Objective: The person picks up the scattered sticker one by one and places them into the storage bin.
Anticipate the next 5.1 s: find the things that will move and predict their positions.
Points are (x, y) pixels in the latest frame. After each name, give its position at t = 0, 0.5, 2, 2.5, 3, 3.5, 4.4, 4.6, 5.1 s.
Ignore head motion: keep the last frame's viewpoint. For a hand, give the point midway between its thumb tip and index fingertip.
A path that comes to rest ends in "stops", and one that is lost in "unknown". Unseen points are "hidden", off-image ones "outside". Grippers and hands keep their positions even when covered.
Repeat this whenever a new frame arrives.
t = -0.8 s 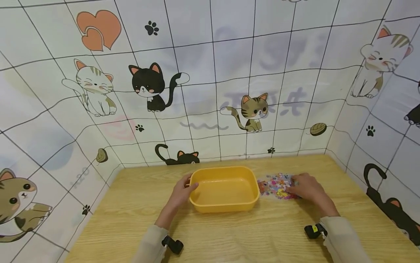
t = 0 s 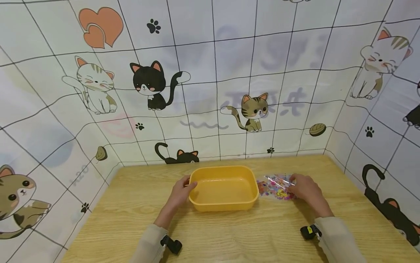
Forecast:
clear sticker sheet with yellow and pink stickers: (279, 186) (281, 187) (275, 162) (261, 161) (245, 169) (236, 177) (224, 187) (224, 189) (224, 191)
right hand: (292, 185) (296, 184) (291, 157) (273, 158) (256, 165) (241, 169) (235, 178) (239, 182) (234, 187)

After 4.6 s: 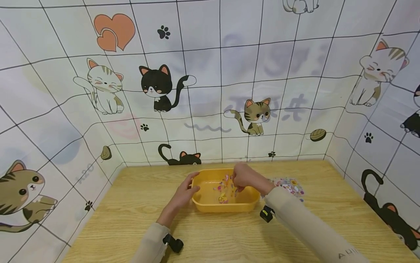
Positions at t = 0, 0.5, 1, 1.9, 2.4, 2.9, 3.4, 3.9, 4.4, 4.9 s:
right hand: (241, 183) (236, 189) (237, 187) (240, 187) (250, 172) (289, 175) (301, 187) (301, 189) (308, 193) (308, 196)

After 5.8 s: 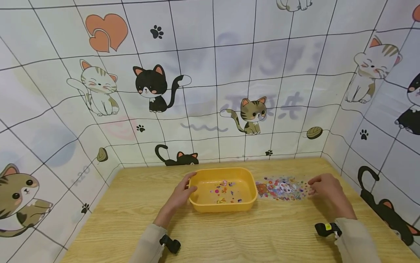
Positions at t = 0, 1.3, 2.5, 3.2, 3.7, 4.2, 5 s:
clear sticker sheet with tiny multicolored stickers: (293, 187) (283, 172) (235, 176) (224, 189) stops
right hand: (314, 184) (298, 163) (247, 168) (231, 180) (234, 181) (237, 183) (235, 189)

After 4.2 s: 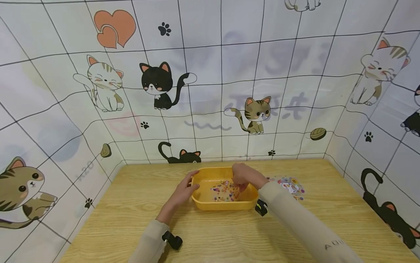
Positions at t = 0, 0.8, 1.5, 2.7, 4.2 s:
right hand: (240, 182) (238, 188) (237, 188) (255, 175) (304, 185)

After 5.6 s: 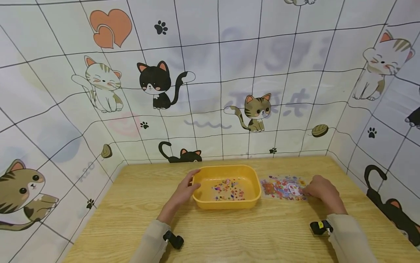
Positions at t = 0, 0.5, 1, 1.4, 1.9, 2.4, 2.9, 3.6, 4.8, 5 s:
clear sticker sheet with brown bear and white rabbit: (283, 188) (288, 187) (292, 185) (293, 183) (294, 176) (291, 171) (286, 166) (276, 156) (241, 166) (235, 171)
right hand: (311, 190) (313, 189) (318, 178) (318, 173) (318, 167) (316, 161) (311, 155) (300, 144) (257, 155) (248, 159)

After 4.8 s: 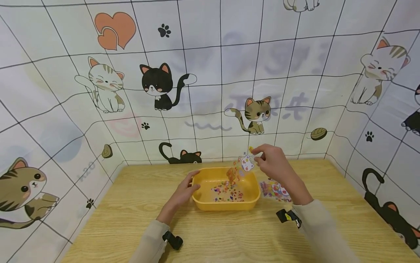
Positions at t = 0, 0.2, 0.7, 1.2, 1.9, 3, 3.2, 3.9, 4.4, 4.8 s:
clear sticker sheet with brown bear and white rabbit: (241, 167) (235, 172) (224, 174) (216, 178) (220, 186) (224, 189) stops
right hand: (257, 157) (248, 161) (235, 162) (227, 164) (240, 175) (242, 177) (243, 180) (243, 183) (245, 185) (245, 187)

